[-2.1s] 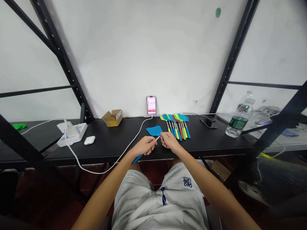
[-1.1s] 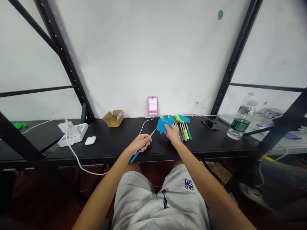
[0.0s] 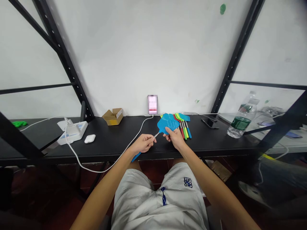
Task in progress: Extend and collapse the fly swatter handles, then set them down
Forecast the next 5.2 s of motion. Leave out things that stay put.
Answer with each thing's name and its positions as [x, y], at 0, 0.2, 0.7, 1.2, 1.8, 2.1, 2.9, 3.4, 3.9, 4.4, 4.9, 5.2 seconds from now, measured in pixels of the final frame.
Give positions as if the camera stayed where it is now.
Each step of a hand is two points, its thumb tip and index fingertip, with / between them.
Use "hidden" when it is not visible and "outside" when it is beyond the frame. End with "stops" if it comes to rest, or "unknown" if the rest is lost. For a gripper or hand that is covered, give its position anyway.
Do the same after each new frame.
blue fly swatter head: [167, 123] [168, 123] [173, 126] [187, 120] [188, 120] [188, 120] [172, 119] [144, 109] [187, 104] [187, 116] stops
blue telescopic swatter handle: [143, 148] [144, 147] [146, 149] [155, 142] [156, 146] [156, 146] [151, 149] [154, 146] [190, 128] [196, 129] stops
left hand: [157, 139]/[156, 143] [158, 139]/[157, 142] [160, 141]/[158, 145] [160, 142]/[158, 147] [163, 144]/[163, 146] [163, 143]/[163, 146] [162, 137]/[161, 140] [155, 129]/[154, 132] [158, 136]/[157, 139] stops
right hand: [166, 127]/[166, 132] [165, 128]/[165, 134] [160, 131]/[166, 137] [175, 123]/[179, 130] [181, 121]/[178, 126] [180, 121]/[178, 126] [165, 127]/[161, 133] [151, 143]/[157, 149] [188, 124]/[188, 129] [194, 129]/[196, 131] [193, 130]/[195, 131] [192, 129]/[193, 131]

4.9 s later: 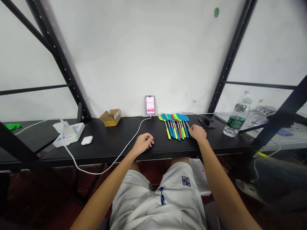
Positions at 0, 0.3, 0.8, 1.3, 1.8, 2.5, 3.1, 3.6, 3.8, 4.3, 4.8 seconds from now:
neon yellow fly swatter head: [161, 118] [161, 118] [161, 118] [161, 118] [159, 118] [151, 120] [148, 123] [150, 120] [139, 119] [137, 105] [181, 106]
neon yellow swatter grip: [168, 134] [168, 134] [168, 134] [168, 134] [166, 135] [162, 136] [163, 136] [166, 132] [161, 133] [151, 136] [156, 137]
telescopic metal swatter rod: [166, 125] [166, 125] [166, 125] [166, 125] [164, 126] [158, 129] [158, 130] [160, 127] [152, 127] [145, 123] [164, 127]
right hand: [189, 129]/[191, 131] [189, 129]/[189, 130] [186, 126]/[191, 127] [164, 135]/[165, 132] [166, 135]/[165, 133] [164, 139]/[165, 136] [166, 138]/[167, 139] [169, 135]/[170, 135] [164, 135]/[165, 136] [152, 140]/[154, 141] [164, 123]/[163, 127]

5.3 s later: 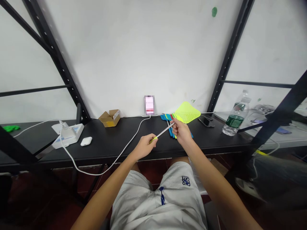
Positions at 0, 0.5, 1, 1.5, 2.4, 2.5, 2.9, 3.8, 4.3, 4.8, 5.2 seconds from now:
neon yellow fly swatter head: [187, 113] [195, 116] [189, 116] [188, 116] [184, 118] [182, 118] [166, 124] [165, 126] [164, 125] [171, 118] [161, 130]
neon yellow swatter grip: [153, 139] [142, 133] [137, 136] [135, 135] [130, 132] [130, 133] [127, 135] stops
telescopic metal swatter rod: [165, 130] [166, 126] [163, 130] [163, 130] [160, 132] [158, 134] [152, 140] [150, 136] [150, 136] [143, 146] [143, 145]
left hand: [157, 139]/[157, 144] [144, 133]/[143, 136] [139, 137]/[135, 135] [137, 139]/[134, 138] [131, 132]/[127, 136] [133, 131]/[129, 135] [154, 141]/[153, 144] [153, 136]/[147, 144] [153, 136]/[146, 144] [152, 135]/[146, 145] [151, 133]/[148, 142]
right hand: [174, 118]/[173, 122] [179, 117]/[178, 121] [174, 121]/[174, 123] [174, 121]/[173, 123] [173, 120]/[169, 125] [171, 121]/[167, 126] [157, 130]/[154, 135] [157, 130]/[158, 135] [157, 130]/[158, 134] [164, 125]/[165, 126] [159, 132]/[163, 133]

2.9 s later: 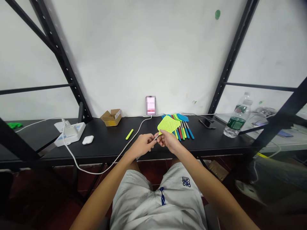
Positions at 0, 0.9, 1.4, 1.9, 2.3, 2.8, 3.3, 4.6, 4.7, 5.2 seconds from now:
neon yellow fly swatter head: [168, 125] [168, 126] [167, 125] [174, 118] [163, 130] [156, 128] stops
neon yellow swatter grip: [130, 134] [130, 134] [130, 134] [130, 134] [130, 134] [130, 134] [130, 134] [132, 132] [133, 133] [141, 129]
telescopic metal swatter rod: [154, 139] [153, 136] [153, 136] [145, 145] [146, 145] [146, 146] [154, 140] [159, 128] stops
left hand: [157, 141]/[156, 144] [155, 136]/[149, 144] [156, 136]/[149, 143] [155, 135]/[149, 144] [154, 133]/[151, 142] [156, 137]/[153, 144] [157, 141]/[156, 146] [132, 135]/[129, 135] [130, 135]/[129, 135] [138, 131]/[138, 131]
right hand: [160, 130]/[157, 135] [160, 130]/[160, 135] [159, 130]/[161, 134] [167, 125]/[167, 126] [162, 132]/[165, 133] [158, 133]/[160, 138] [159, 131]/[163, 137] [170, 127]/[170, 132] stops

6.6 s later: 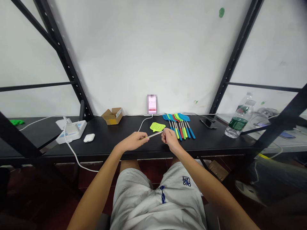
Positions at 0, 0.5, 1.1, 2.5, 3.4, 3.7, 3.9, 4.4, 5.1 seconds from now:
neon yellow fly swatter head: [158, 127] [158, 127] [156, 128] [174, 127] stops
neon yellow swatter grip: [143, 139] [135, 143] [127, 147] [140, 148] stops
telescopic metal swatter rod: [156, 134] [153, 134] [146, 128] [158, 134] stops
left hand: [151, 139]/[147, 144] [149, 139]/[147, 143] [143, 135]/[142, 137] [153, 140]/[153, 143] stops
right hand: [163, 130]/[166, 135] [161, 126]/[160, 132] [152, 130]/[161, 124] [180, 121]/[181, 125] stops

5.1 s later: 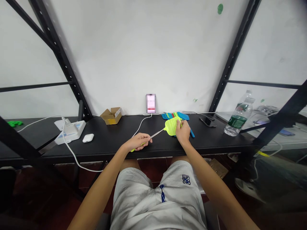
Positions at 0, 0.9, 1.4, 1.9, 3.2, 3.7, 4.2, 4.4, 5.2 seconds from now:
neon yellow fly swatter head: [172, 126] [170, 126] [169, 126] [167, 119] [188, 116] stops
telescopic metal swatter rod: [156, 134] [156, 136] [156, 136] [154, 132] [165, 132] stops
left hand: [152, 139]/[152, 143] [152, 140]/[152, 144] [152, 140]/[151, 144] [152, 136]/[151, 140] [157, 140]/[154, 145] stops
right hand: [179, 120]/[179, 125] [173, 122]/[175, 123] [171, 123]/[174, 125] [174, 121]/[176, 126] [175, 121]/[181, 125] [175, 120]/[177, 126] [180, 117]/[179, 122] [181, 117]/[182, 121] [178, 118]/[180, 124]

